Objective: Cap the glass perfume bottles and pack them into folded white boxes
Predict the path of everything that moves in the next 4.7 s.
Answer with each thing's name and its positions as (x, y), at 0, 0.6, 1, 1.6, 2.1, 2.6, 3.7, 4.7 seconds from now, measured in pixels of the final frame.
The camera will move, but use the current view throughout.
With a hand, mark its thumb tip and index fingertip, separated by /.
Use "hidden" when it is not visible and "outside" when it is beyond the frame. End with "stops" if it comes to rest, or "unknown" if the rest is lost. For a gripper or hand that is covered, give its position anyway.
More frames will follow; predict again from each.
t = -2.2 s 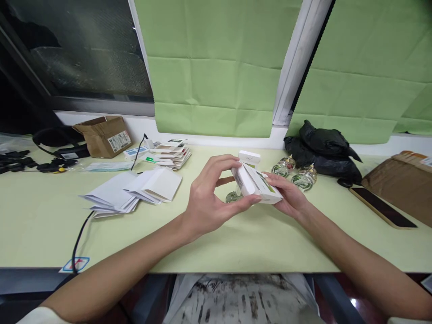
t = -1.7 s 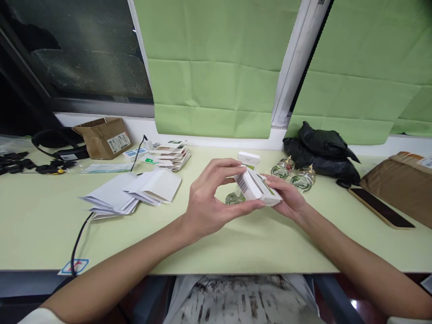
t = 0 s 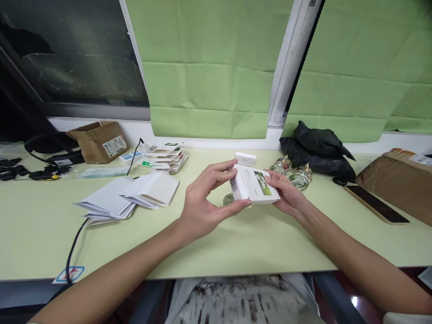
white perfume box with green flower picture: (255, 185) (252, 187) (252, 186) (254, 185) (256, 182) (255, 181) (252, 180) (242, 181)
left hand: (247, 206)/(241, 176) (238, 211)/(234, 178) (236, 209)/(234, 178) (238, 209)/(237, 178) (236, 203)/(240, 178) (232, 185)/(232, 163) (227, 185)/(231, 157) (228, 194)/(232, 171)
right hand: (263, 180)/(257, 175) (265, 181)/(266, 176) (266, 179)/(266, 174) (268, 179)/(267, 173) (268, 177)/(270, 173) (268, 175)/(274, 172) (267, 176)/(275, 173) (258, 193)/(267, 182)

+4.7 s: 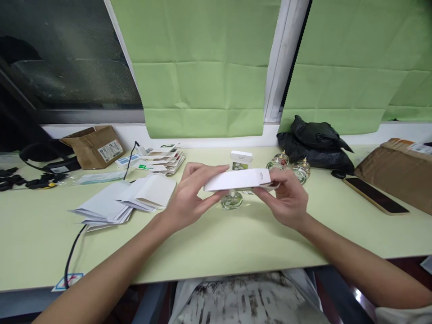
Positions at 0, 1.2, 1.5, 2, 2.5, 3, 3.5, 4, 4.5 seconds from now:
white perfume box with green flower picture: (238, 180) (210, 173) (213, 180) (224, 182) (233, 191) stops
round glass perfume bottle with silver cap: (232, 200) (232, 199) (233, 198) (256, 168) (247, 177) (237, 183) (233, 186) (231, 186) hidden
left hand: (224, 194)/(226, 171) (205, 175)/(204, 162) (207, 179)/(209, 168) (209, 186)/(219, 183) (219, 196)/(226, 185) (216, 198)/(227, 193) (221, 197)/(225, 189) (224, 195)/(222, 178) (224, 195)/(220, 177)
right hand: (254, 191)/(263, 179) (235, 204)/(231, 189) (238, 199)/(239, 195) (259, 177)/(262, 165) (250, 185)/(252, 172) (244, 190)/(246, 176) (243, 189)/(238, 184) (244, 187)/(236, 177) (241, 202)/(234, 184)

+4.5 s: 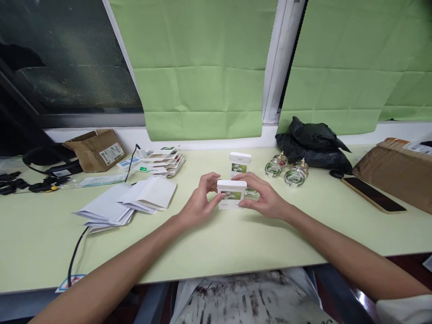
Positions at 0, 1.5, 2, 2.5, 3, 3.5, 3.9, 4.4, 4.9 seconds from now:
left hand: (224, 196)/(219, 178) (222, 196)/(220, 187) (222, 196)/(221, 185) (223, 197)/(221, 186) (223, 197)/(224, 190) (223, 195)/(225, 189) (220, 195)/(226, 189) (221, 193)/(218, 181) (223, 193)/(223, 181)
right hand: (240, 202)/(233, 185) (244, 197)/(239, 190) (242, 197)/(238, 185) (240, 196)/(238, 187) (241, 195)/(238, 188) (242, 193)/(242, 178) (243, 192)/(239, 189) (244, 191)/(240, 180) (245, 187)/(238, 182)

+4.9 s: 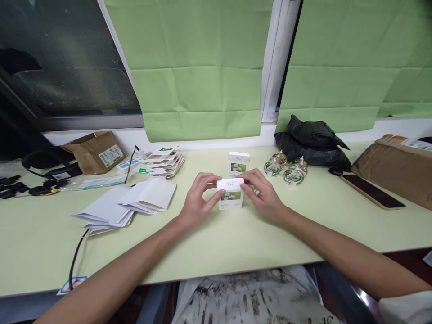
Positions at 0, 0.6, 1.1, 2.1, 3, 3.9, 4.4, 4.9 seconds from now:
white perfume box with green flower picture: (231, 193) (230, 196) (229, 196) (225, 202) (223, 202) (217, 191) (215, 190) (207, 176)
left hand: (223, 193)/(222, 181) (224, 195)/(223, 184) (232, 204)/(232, 187) (235, 214)/(235, 191) (231, 212)/(235, 186) (219, 191)/(218, 181) (217, 189)/(217, 176) (206, 176)/(204, 167)
right hand: (244, 186)/(237, 182) (243, 189)/(236, 183) (245, 190)/(235, 183) (239, 201)/(233, 196) (237, 209)/(229, 193) (234, 199)/(226, 182) (239, 195)/(231, 177) (260, 173)/(261, 162)

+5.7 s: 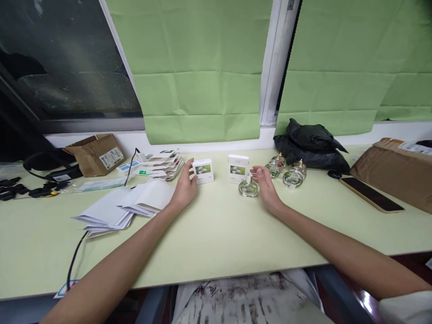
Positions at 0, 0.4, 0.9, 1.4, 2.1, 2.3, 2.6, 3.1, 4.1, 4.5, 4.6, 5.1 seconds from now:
white perfume box with green flower picture: (238, 168) (238, 168) (236, 168) (230, 171) (229, 181) (227, 185) (225, 186) (227, 189) stops
left hand: (196, 176)/(193, 160) (198, 175)/(188, 161) (217, 189)/(218, 175) (221, 192)/(218, 171) (222, 187)/(219, 173) (222, 188)/(219, 171) (221, 190)/(217, 174) (221, 193)/(221, 179) (217, 192)/(219, 188) (218, 195)/(221, 189) (215, 190)/(221, 185) (220, 187)/(222, 180)
right hand: (259, 171)/(254, 170) (259, 170)/(249, 169) (239, 189)/(247, 166) (239, 190)/(243, 171) (239, 191)/(239, 178) (239, 192)/(239, 180) (239, 193)/(241, 176) (244, 191)/(241, 172) (247, 193)/(235, 190) (246, 196)/(234, 193) (248, 195)/(235, 192) (249, 193)/(235, 193)

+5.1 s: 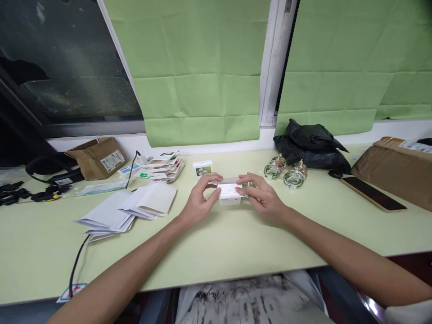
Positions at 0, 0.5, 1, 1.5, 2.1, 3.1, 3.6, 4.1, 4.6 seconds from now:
white perfume box with green flower picture: (229, 193) (230, 192) (231, 191) (231, 191) (234, 194) (235, 200) stops
round glass perfume bottle with silver cap: (246, 189) (246, 189) (250, 187) (252, 176) (250, 181) (235, 190) (236, 184) hidden hidden
left hand: (221, 189)/(223, 182) (220, 188)/(224, 184) (216, 188)/(223, 186) (220, 194)/(227, 191) (220, 199)/(232, 195) (230, 203)/(231, 192) (235, 200)/(231, 193) (234, 201)/(232, 192) (236, 207)/(232, 198)
right hand: (250, 194)/(236, 194) (255, 186)/(251, 170) (248, 187)/(250, 184) (255, 175)/(258, 175) (256, 185)/(256, 175) (241, 195)/(239, 185) (244, 202)/(237, 178) (240, 199)/(231, 190) (239, 207)/(230, 198)

